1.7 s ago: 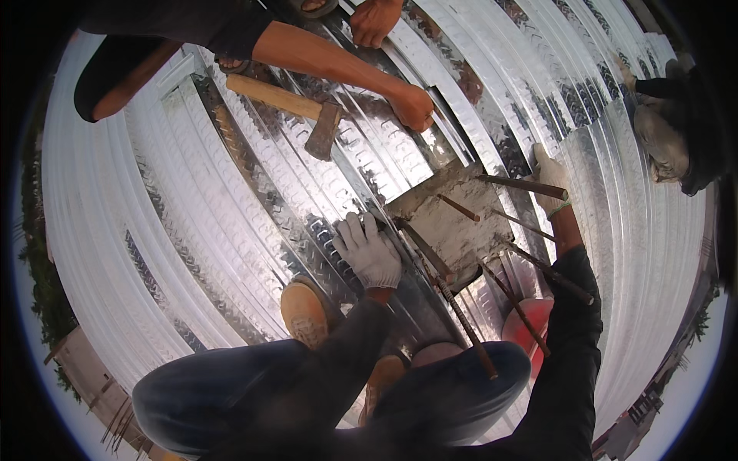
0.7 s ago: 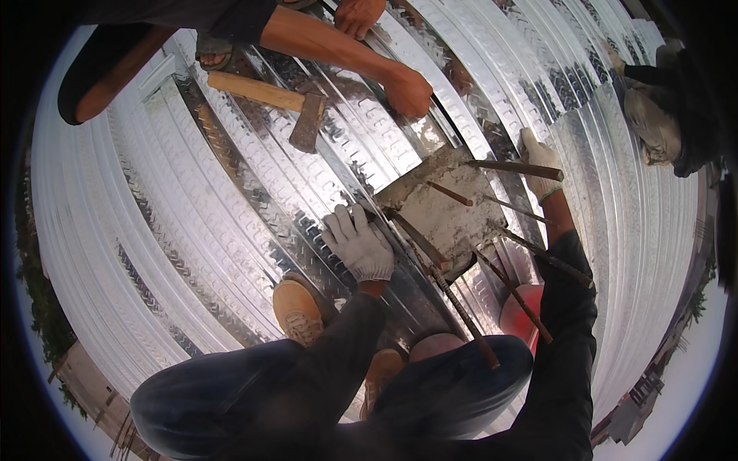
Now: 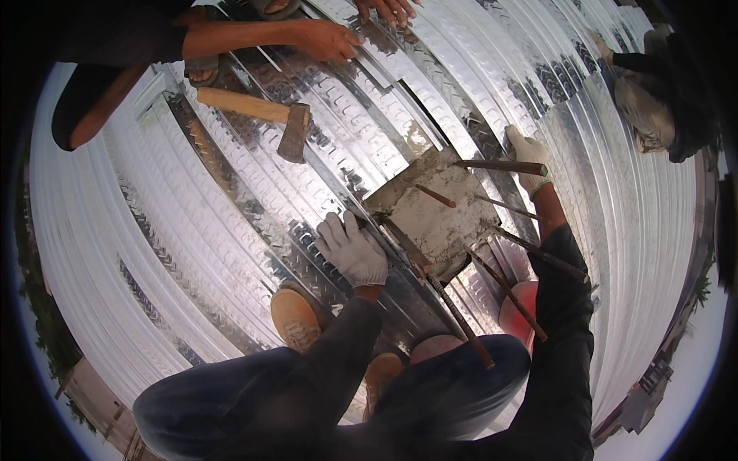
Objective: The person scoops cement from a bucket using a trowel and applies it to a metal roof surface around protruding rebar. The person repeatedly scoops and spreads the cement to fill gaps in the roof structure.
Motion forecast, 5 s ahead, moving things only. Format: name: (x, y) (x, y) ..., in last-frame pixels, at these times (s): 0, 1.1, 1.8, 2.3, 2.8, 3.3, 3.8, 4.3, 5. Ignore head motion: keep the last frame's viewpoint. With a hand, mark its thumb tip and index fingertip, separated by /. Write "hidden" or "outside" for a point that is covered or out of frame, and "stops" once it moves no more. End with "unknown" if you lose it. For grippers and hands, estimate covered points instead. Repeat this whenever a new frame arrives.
left hand: (367, 235)/(345, 212) (363, 232)/(342, 211) (360, 231)/(341, 210) (358, 230)/(341, 210) (359, 231)/(340, 211) (364, 232)/(343, 212) (359, 246)/(347, 219) (356, 248)/(342, 228) (355, 249)/(339, 222)
right hand: (508, 125)/(506, 145) (494, 139)/(512, 161) (493, 143)/(495, 129) (490, 144)/(494, 138) (489, 144)/(491, 138) (488, 144)/(491, 137) (489, 141)/(489, 135) stops

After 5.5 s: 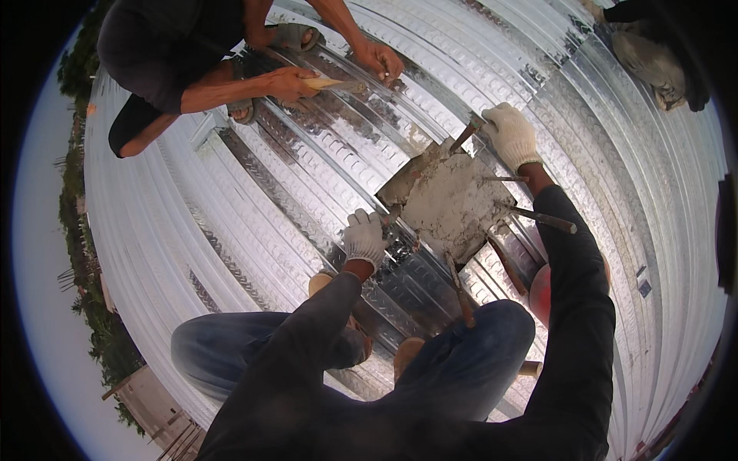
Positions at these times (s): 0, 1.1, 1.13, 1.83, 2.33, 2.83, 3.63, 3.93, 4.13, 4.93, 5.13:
left hand: (388, 241)/(373, 221) (389, 240)/(376, 222) (389, 240)/(376, 222) (388, 228)/(380, 218) (394, 227)/(383, 211) (394, 253)/(383, 224) (375, 260)/(370, 249) (376, 259)/(371, 249) stops
right hand: (485, 124)/(488, 120) (488, 126)/(486, 116) (488, 126)/(487, 116) (511, 139)/(512, 123) (528, 161)/(538, 148) (542, 202)/(556, 185) (526, 157)/(534, 142) (527, 158)/(533, 143) (534, 167)/(541, 154) (539, 194)/(546, 190) (546, 195)/(551, 187)

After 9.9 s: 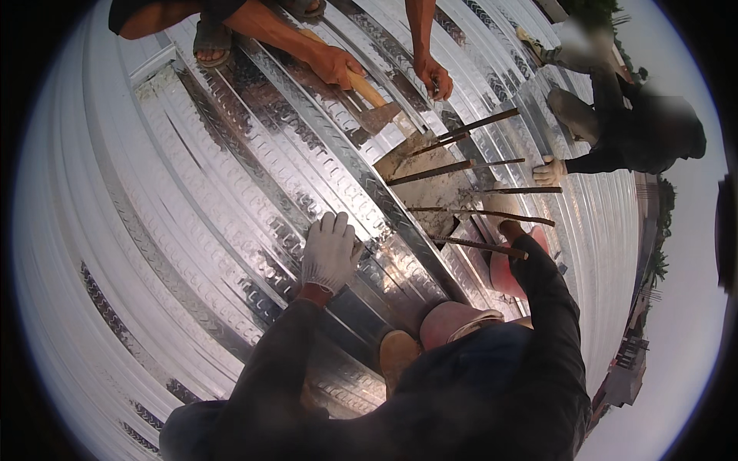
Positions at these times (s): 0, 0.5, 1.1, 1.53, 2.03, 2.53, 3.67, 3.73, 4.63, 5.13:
right hand: (487, 193)/(490, 194) (491, 190)/(499, 189) (483, 193)/(487, 190) (473, 203)/(476, 201) (478, 214)/(483, 206) (478, 220)/(480, 215) (473, 221)/(469, 215) (474, 221)/(470, 216) (463, 221)/(454, 215) (469, 220)/(466, 218)

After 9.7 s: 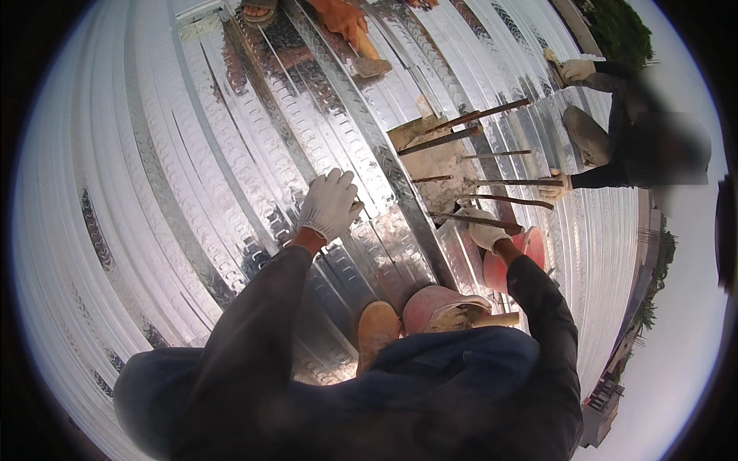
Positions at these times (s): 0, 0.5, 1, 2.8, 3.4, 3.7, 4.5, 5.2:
wooden-handled trowel: (494, 320) (494, 320) (494, 320) (494, 320) (494, 320) (490, 319) (484, 316) (468, 336)
left hand: (361, 207)/(348, 197) (361, 203)/(353, 196) (353, 204)/(346, 196) (361, 205)/(350, 199) (359, 201)/(348, 193) (359, 199)/(349, 190) (450, 309)/(439, 288) (441, 309)/(441, 298)
right hand: (471, 220)/(464, 214) (465, 217)/(461, 214) (462, 216)/(460, 212) (426, 277)/(423, 258) (413, 281)/(410, 265) (411, 276)/(407, 257) (468, 326)/(468, 321) (474, 345)/(475, 338)

